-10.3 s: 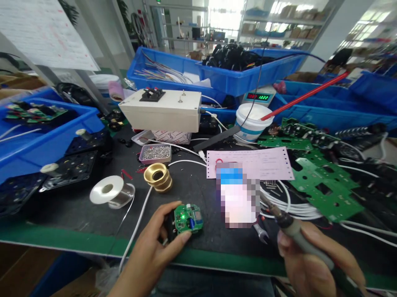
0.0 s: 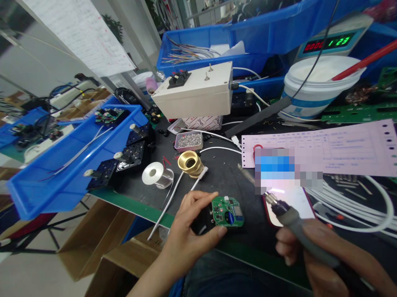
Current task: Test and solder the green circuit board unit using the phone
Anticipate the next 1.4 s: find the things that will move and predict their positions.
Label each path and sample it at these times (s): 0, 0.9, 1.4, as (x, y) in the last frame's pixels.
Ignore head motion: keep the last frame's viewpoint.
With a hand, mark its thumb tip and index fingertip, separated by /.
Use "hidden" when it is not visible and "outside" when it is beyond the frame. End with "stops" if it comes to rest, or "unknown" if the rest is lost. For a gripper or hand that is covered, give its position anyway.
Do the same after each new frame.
green circuit board unit: (226, 211) (239, 253) (249, 265)
gray-handled soldering iron: hidden (271, 253) (286, 259)
left hand: (224, 229)/(220, 198) (235, 274)/(236, 230) outside/(243, 234)

